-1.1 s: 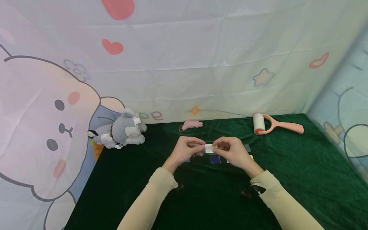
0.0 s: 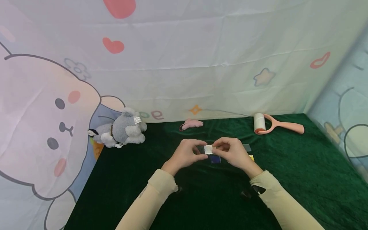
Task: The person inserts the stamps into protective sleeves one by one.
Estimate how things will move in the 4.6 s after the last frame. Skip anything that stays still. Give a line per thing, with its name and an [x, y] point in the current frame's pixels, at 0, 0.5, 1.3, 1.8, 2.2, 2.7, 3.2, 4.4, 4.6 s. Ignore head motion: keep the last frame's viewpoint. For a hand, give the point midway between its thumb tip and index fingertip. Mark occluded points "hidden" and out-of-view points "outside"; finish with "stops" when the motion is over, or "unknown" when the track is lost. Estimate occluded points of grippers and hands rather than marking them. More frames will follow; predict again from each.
white stamp: [209, 149] [209, 148] [209, 150] [208, 150] [208, 151] [209, 153] [208, 153] [200, 153] [200, 154]
clear plastic stamp sleeve: [205, 149] [206, 149] [206, 150] [206, 150] [207, 151] [208, 153] [207, 153] [200, 153] [200, 155]
left hand: [205, 149] [204, 148] [206, 148] [207, 149] [208, 149] [208, 148] [205, 147] [196, 148] [196, 149]

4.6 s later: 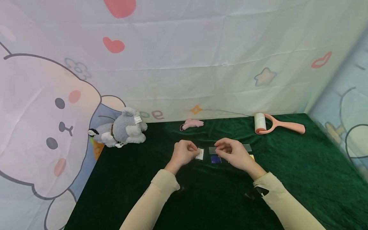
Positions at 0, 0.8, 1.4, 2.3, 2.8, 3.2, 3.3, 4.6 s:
left hand: [196, 148] [195, 150] [195, 150] [199, 144] [203, 144] [205, 143] [205, 143] [210, 145]
right hand: [213, 146] [212, 146] [213, 146] [216, 148] [214, 152] stops

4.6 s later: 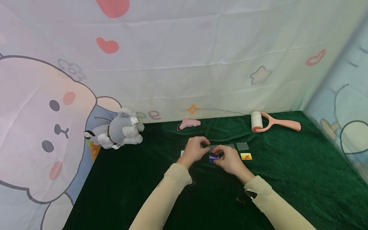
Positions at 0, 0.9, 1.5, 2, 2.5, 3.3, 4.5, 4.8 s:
dark blue stamp: [214, 158] [213, 158] [217, 153] [219, 153] [218, 152] [219, 148] [216, 143] [216, 142]
clear plastic stamp sleeve: [213, 148] [212, 148] [213, 149] [213, 148] [210, 146] [206, 143] [207, 147] [207, 148]
right hand: [210, 154] [210, 154] [215, 150] [216, 149] [216, 148] [216, 144] [215, 142] [215, 141]

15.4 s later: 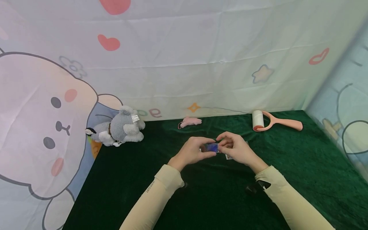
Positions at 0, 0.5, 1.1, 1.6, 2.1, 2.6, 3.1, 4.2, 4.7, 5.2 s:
clear plastic stamp sleeve: [210, 148] [213, 149] [213, 149] [213, 148] [212, 150] [212, 151] [212, 152] [213, 155] stops
left hand: [212, 146] [210, 144] [209, 144] [208, 145] [207, 145] [206, 148] [206, 148] [208, 143] [215, 142] [218, 141]
right hand: [214, 142] [214, 142] [215, 141] [217, 140] [220, 140] [220, 141] [219, 141] [226, 144] [230, 148] [230, 150]

